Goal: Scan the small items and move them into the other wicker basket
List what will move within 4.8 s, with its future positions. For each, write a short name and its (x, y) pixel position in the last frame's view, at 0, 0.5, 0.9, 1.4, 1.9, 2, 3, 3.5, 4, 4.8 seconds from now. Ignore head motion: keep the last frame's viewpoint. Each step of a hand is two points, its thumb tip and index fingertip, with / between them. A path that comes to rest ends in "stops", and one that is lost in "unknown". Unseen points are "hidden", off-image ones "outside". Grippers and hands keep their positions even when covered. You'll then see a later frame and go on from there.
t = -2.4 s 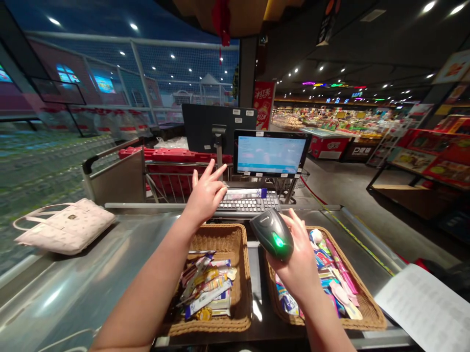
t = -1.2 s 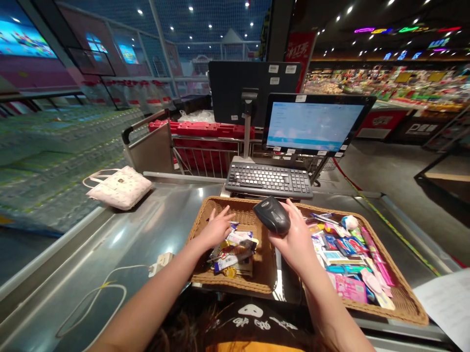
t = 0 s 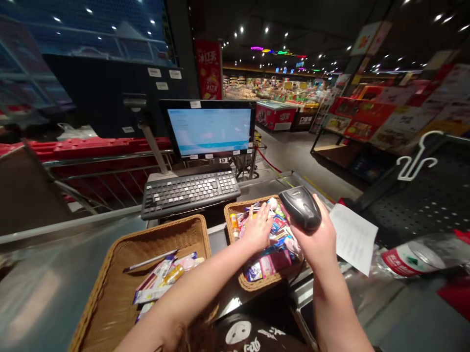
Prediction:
black handheld barcode scanner: (300, 207) (314, 208) (301, 207) (253, 204) (219, 215) (218, 218) (207, 228) (194, 229) (191, 243) (249, 221)
blue and red packet: hidden hidden (268, 215) (211, 171) (175, 176) (172, 179) (161, 217) (166, 258) (176, 291) hidden
left hand: (276, 241)/(274, 220) (275, 233)/(271, 221) (262, 220)/(262, 220) (203, 181)/(205, 175) (172, 184)/(175, 175) (170, 186)/(173, 177) (158, 220)/(161, 211) (160, 264)/(162, 256) (171, 294)/(173, 286) (223, 256)/(225, 241)
right hand: (292, 218)/(306, 197) (304, 219)/(316, 199) (294, 217)/(305, 197) (248, 220)/(251, 190) (220, 233)/(217, 206) (219, 236)/(216, 209) (210, 243)/(203, 217) (199, 246)/(192, 224) (197, 259)/(191, 240) (243, 236)/(246, 215)

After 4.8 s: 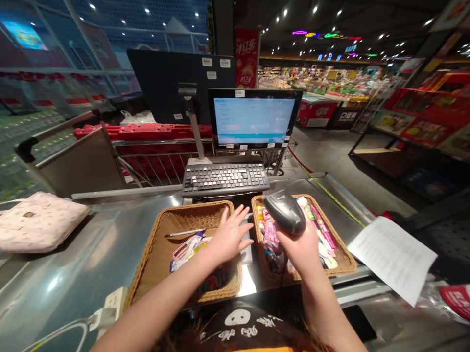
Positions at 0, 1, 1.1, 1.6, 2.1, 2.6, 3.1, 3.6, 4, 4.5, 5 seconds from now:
black handheld barcode scanner: (285, 212) (338, 216) (338, 216) (341, 220) (323, 214) (284, 204) (258, 205) (242, 213) (229, 221) (221, 230) (233, 230)
long white and gold box: hidden (301, 225) (301, 222) (301, 202) (296, 179) (261, 158) (231, 159) (211, 182) (198, 212) (197, 247) (201, 266)
left hand: (251, 241)/(254, 228) (287, 231)/(287, 227) (286, 227)/(287, 222) (285, 208)/(286, 203) (273, 187)/(276, 177) (240, 167)/(244, 154) (215, 169)/(218, 154) (199, 192)/(200, 179) (188, 223)/(190, 212) (186, 254)/(192, 244) (188, 274)/(193, 262)
right hand: (277, 226)/(282, 206) (328, 227)/(340, 210) (328, 227)/(340, 210) (329, 231)/(344, 211) (314, 227)/(330, 202) (279, 219)/(287, 191) (256, 221)/(260, 192) (243, 228)/(241, 202) (232, 237)/(229, 216) (224, 245)/(220, 228) (237, 246)/(234, 223)

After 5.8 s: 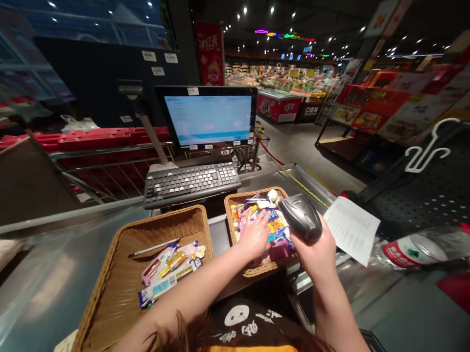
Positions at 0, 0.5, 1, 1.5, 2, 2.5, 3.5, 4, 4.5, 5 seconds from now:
black handheld barcode scanner: (300, 216) (303, 216) (297, 218) (276, 219) (227, 229) (212, 232) (189, 229) (190, 229) (192, 237) (249, 216)
turquoise blue pen: (278, 236) (264, 224) (248, 209) (229, 196) (199, 192) (178, 195) (142, 250) (143, 275) (149, 276) (149, 276)
left hand: (270, 242)/(269, 235) (266, 238)/(268, 237) (242, 210)/(244, 212) (210, 201)/(211, 200) (181, 198)/(184, 197) (165, 201)/(168, 201) (144, 251)/(149, 252) (143, 272)/(150, 275) (149, 269)/(156, 260) (236, 226)/(233, 212)
right hand: (291, 228)/(304, 206) (297, 230)/(305, 208) (289, 229)/(300, 206) (269, 234)/(283, 202) (231, 245)/(228, 215) (216, 249)/(211, 222) (194, 243)/(187, 219) (196, 244)/(190, 222) (195, 250)/(189, 232) (244, 228)/(249, 207)

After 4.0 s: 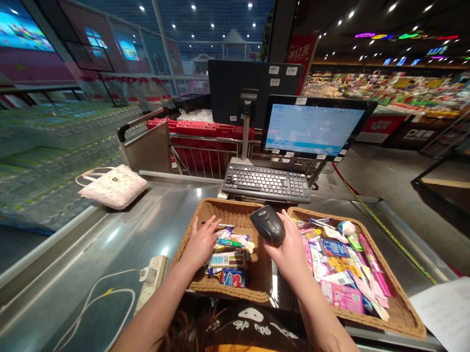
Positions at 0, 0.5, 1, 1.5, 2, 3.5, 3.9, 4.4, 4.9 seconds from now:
black handheld barcode scanner: (268, 224) (267, 231) (336, 239) (352, 242) (353, 238) (309, 235) (295, 236) (291, 233) (278, 230)
orange glue stick: (295, 227) (295, 227) (295, 227) hidden hidden (280, 192) (273, 195) (266, 201) (249, 227)
left hand: (216, 239)/(218, 243) (219, 239)/(223, 234) (300, 240)/(298, 224) (299, 227)/(301, 219) unknown
right hand: (270, 240)/(269, 217) (267, 245)/(265, 226) (327, 249)/(337, 229) (346, 253)/(358, 232) (345, 249)/(356, 228) (308, 249)/(316, 221) (296, 251)/(297, 224) (291, 248)/(296, 222) (277, 244)/(280, 222)

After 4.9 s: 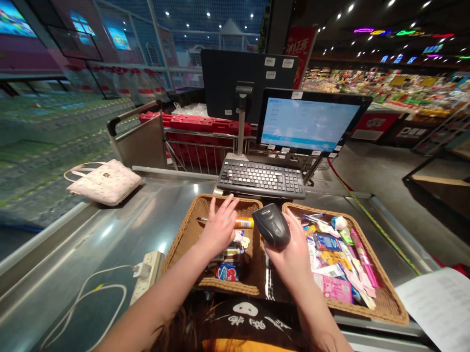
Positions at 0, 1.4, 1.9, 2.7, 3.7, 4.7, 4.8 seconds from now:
black handheld barcode scanner: (272, 225) (346, 220) (367, 217) (334, 212) (288, 214) (261, 217) (263, 216)
orange glue stick: (243, 223) hidden (222, 257) stops
pink flat packet: hidden (305, 250) (314, 249) (301, 190) (257, 200) (221, 236) (221, 238)
left hand: (232, 228)/(237, 221) (286, 238)/(284, 241) (305, 242)/(307, 237) (283, 183)/(282, 191) (246, 192)/(247, 199) (220, 228)/(222, 230) (219, 231)/(221, 232)
right hand: (270, 239)/(273, 218) (331, 231)/(351, 212) (357, 228)/(373, 213) (332, 226)/(339, 205) (290, 231)/(290, 208) (261, 233)/(261, 215) (264, 234)/(264, 215)

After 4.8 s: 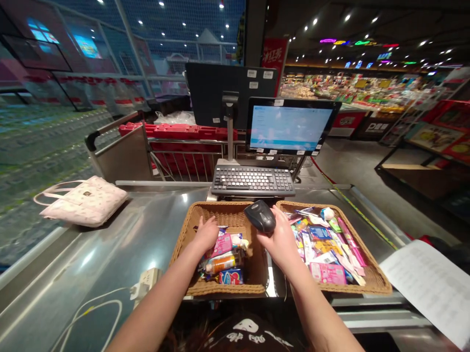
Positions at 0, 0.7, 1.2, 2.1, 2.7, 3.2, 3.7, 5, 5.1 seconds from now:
black handheld barcode scanner: (260, 216) (347, 226) (371, 243) (344, 235) (299, 210) (270, 200) (268, 206) (337, 206) (332, 202)
pink flat packet: (221, 243) (226, 235) stops
pink flat packet: hidden (321, 265) (331, 264) (305, 201) (272, 188) (249, 190) (232, 230) (248, 232) (248, 232)
left hand: (218, 237)/(220, 238) (312, 259)/(310, 257) (322, 262)/(322, 263) (283, 195)/(282, 203) (253, 187)/(252, 194) (234, 187)/(234, 195) (223, 221)/(223, 228) unknown
right hand: (263, 233)/(261, 215) (339, 237)/(352, 220) (360, 254)/(370, 239) (337, 248)/(350, 227) (299, 228)/(301, 205) (272, 216)/(271, 199) (271, 220)/(268, 206) (332, 220)/(339, 201) (327, 215)/(334, 196)

